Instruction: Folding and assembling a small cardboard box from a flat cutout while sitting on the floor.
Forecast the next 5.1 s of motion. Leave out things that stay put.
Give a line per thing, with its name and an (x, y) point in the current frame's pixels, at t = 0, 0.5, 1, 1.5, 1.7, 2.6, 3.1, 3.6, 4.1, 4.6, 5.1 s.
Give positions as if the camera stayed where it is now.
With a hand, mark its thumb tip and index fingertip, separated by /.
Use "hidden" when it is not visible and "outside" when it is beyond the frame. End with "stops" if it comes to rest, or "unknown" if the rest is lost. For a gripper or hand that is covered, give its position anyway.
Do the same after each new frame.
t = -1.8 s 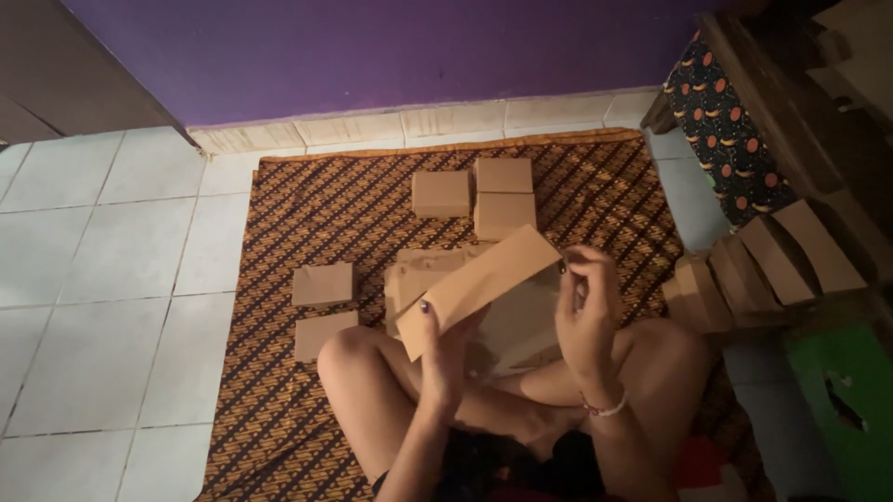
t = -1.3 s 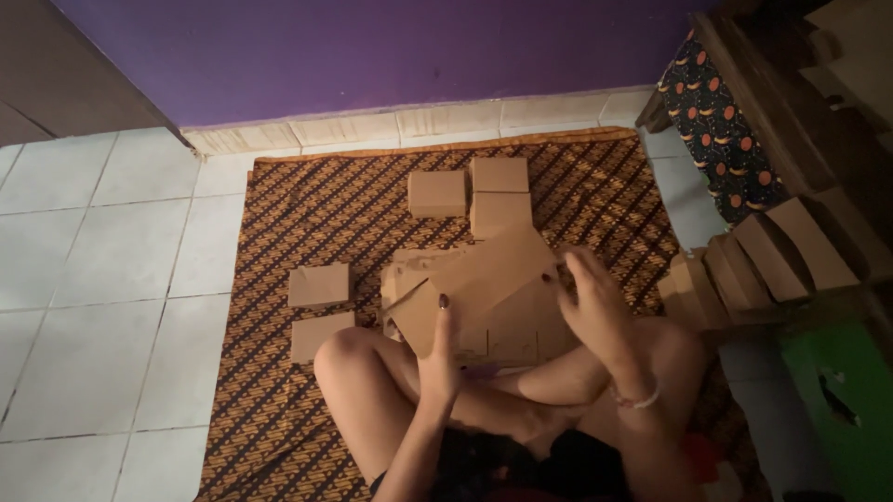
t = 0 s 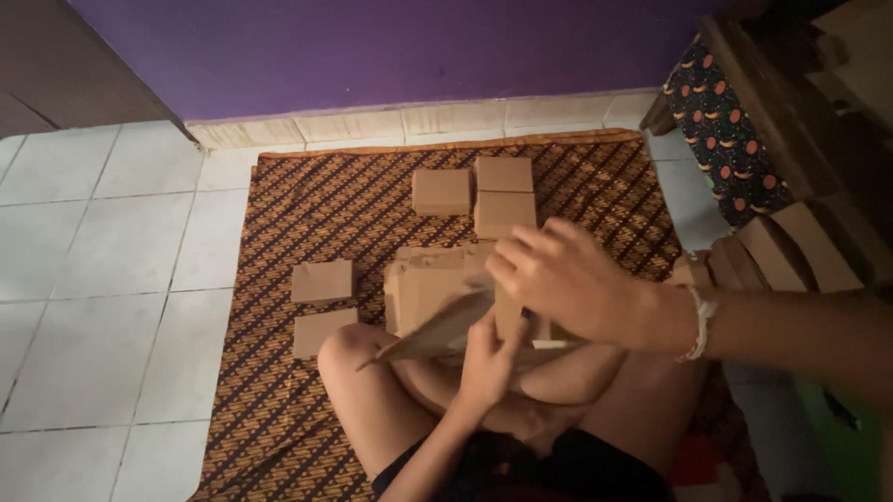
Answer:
partly folded brown cardboard box cutout: (467, 318) (447, 313) (439, 308) (441, 302) (441, 303) (445, 300) (453, 305) (450, 303) (454, 309) (495, 353) (492, 312)
left hand: (528, 317)/(531, 324) (512, 291)/(527, 294) (502, 283)/(516, 295) (499, 282)/(514, 292) (500, 282)/(514, 291) (499, 293)/(507, 300) (503, 301)/(513, 291) (495, 291)/(517, 297) (521, 301)/(530, 287) (506, 305)/(529, 304) (424, 280)/(477, 289)
right hand: (510, 257)/(505, 258) (520, 259)/(530, 263) (522, 269)/(535, 271) (519, 268)/(535, 270) (520, 269)/(535, 273) (519, 264)/(539, 275) (537, 279)/(520, 271) (535, 284)/(533, 280) (505, 295)/(496, 288) (526, 283)/(522, 282) (523, 282)/(524, 288)

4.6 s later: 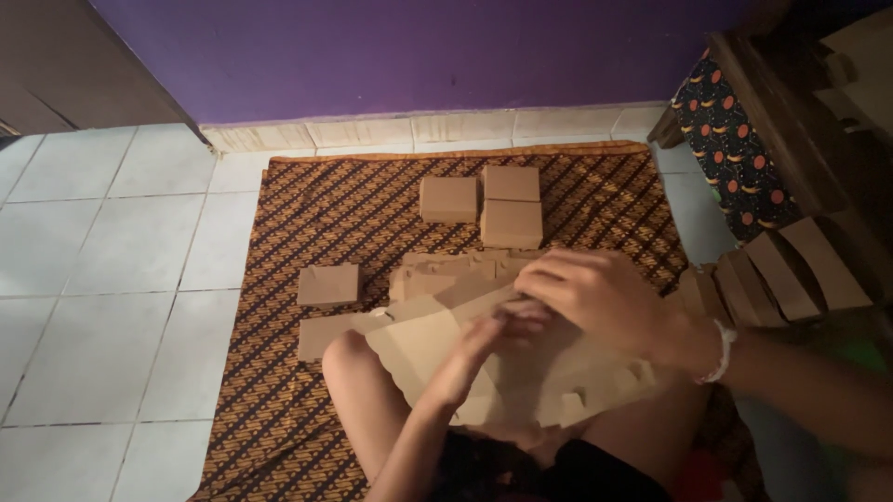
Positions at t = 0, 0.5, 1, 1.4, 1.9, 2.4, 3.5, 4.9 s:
partly folded brown cardboard box cutout: (502, 356) (501, 314) (484, 295) (490, 289) (484, 308) (483, 310) (476, 307) (459, 291)
left hand: (515, 308)/(536, 308) (433, 281)/(484, 292) (470, 292)/(476, 281) (494, 308)/(498, 294) (503, 307)/(516, 293) (501, 306)/(511, 292) (499, 310)/(505, 297) (517, 317)/(509, 316)
right hand: (534, 287)/(531, 286) (532, 285)/(533, 291) (544, 255)/(535, 262) (524, 254)/(521, 251) (526, 275)/(532, 273) (521, 275)/(525, 276) (511, 279)/(518, 284) (481, 316)/(477, 314)

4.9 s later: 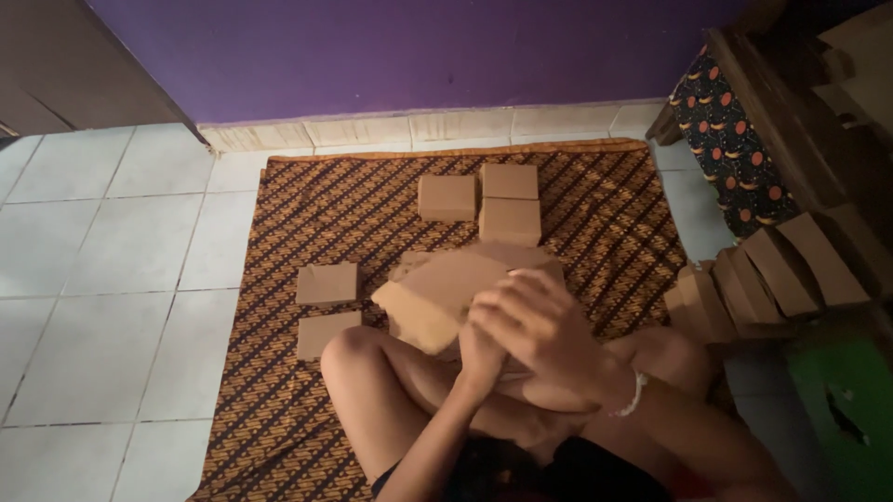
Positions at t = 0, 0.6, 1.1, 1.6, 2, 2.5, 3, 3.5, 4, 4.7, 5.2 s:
partly folded brown cardboard box cutout: (458, 290) (481, 309) (487, 314) (499, 300) (494, 297) (496, 300) (492, 300) (478, 293) (474, 293) stops
left hand: (515, 316)/(507, 315) (458, 268)/(478, 282) (465, 284)/(465, 292) (494, 288)/(487, 276) (508, 299)/(513, 283) (517, 306)/(513, 287) (517, 307)/(511, 292) (504, 304)/(498, 285) (505, 305)/(502, 287) (507, 309)/(508, 287) (513, 329)/(515, 291)
right hand: (480, 315)/(476, 314) (513, 280)/(517, 279) (518, 282)/(519, 285) (541, 273)/(542, 273) (547, 280)/(552, 277) (540, 283)/(547, 285) (534, 288)/(541, 288) (531, 294)/(528, 286) (526, 292)/(528, 287) (525, 292)/(526, 291) (528, 303)/(530, 287)

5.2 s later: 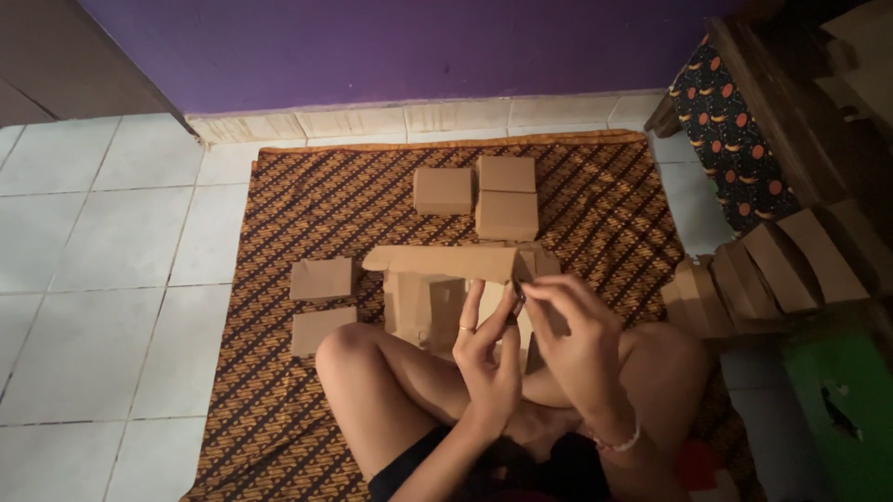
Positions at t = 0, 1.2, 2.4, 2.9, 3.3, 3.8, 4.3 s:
partly folded brown cardboard box cutout: (467, 290) (493, 297) (470, 294) (465, 328) (466, 300) (467, 320) (462, 317)
left hand: (511, 328)/(513, 289) (441, 282)/(435, 288) (531, 346)/(513, 330) (530, 330)/(527, 324) (524, 314)/(517, 326) (522, 291)/(531, 295) (511, 288)/(525, 279)
right hand: (526, 301)/(528, 286) (572, 267)/(573, 269) (515, 336)/(515, 332) (531, 277)/(534, 279) (516, 274)/(533, 273) (517, 273)/(536, 270) (522, 270)/(547, 276)

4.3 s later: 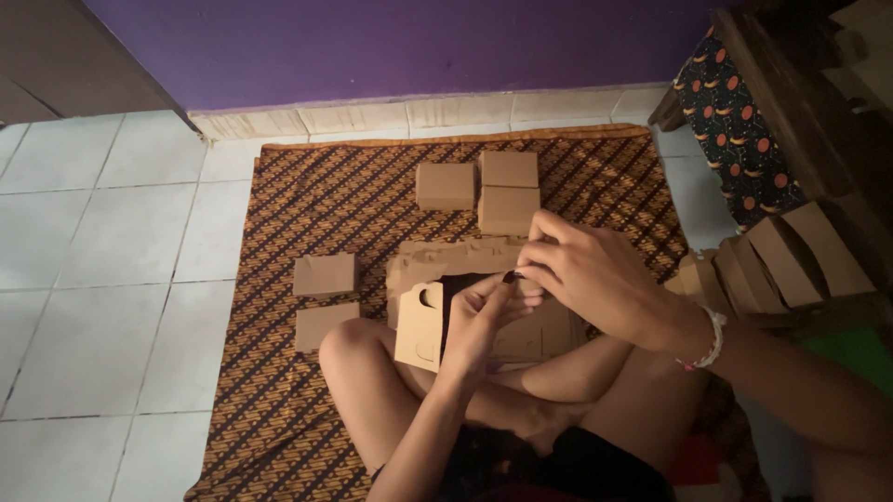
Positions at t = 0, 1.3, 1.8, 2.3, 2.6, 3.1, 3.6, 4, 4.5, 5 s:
partly folded brown cardboard box cutout: (463, 312) (473, 296) (475, 298) (469, 292) (469, 295) (472, 303) (472, 305) (471, 300) (459, 312) (479, 262)
left hand: (512, 283)/(526, 274) (514, 282)/(521, 281) (510, 296)/(516, 286) (511, 295)/(514, 288) (517, 300)/(518, 291) (525, 302)/(525, 294) (521, 300)/(523, 295) (503, 300)/(518, 296) (501, 300)/(506, 278) (475, 298)/(481, 281)
right hand: (524, 265)/(548, 270) (531, 258)/(542, 268) (531, 265)/(540, 274) (533, 269)/(530, 267) (535, 274)/(528, 268) (540, 273)/(527, 268) (537, 284)/(522, 280) (526, 280)/(530, 285) (533, 263)/(535, 274) (541, 234)/(536, 228)

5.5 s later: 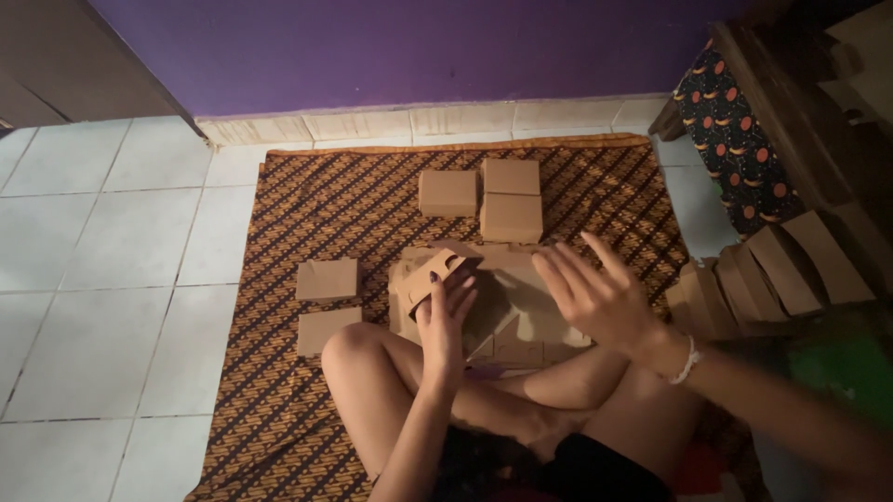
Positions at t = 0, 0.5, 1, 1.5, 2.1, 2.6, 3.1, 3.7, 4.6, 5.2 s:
partly folded brown cardboard box cutout: (463, 296) (458, 296) (467, 296) (473, 294) (478, 296) (487, 306) (492, 308) (499, 311) (495, 300) (495, 297)
left hand: (434, 274)/(455, 274) (455, 287)/(463, 284) (492, 302)/(495, 293) (454, 287)/(461, 313) (461, 281)/(467, 309) (480, 289)/(491, 301) (489, 283)/(497, 315) (524, 320)/(515, 318) (508, 309)/(511, 306) (502, 298)/(513, 299)
right hand: (547, 263)/(540, 255) (535, 315)/(513, 277) (504, 288)/(489, 255) (521, 277)/(514, 270) (520, 282)/(512, 286) (510, 292)/(522, 285) (514, 285)/(507, 282) (510, 277)/(513, 283) (517, 275)/(525, 279) (519, 278)/(529, 282)

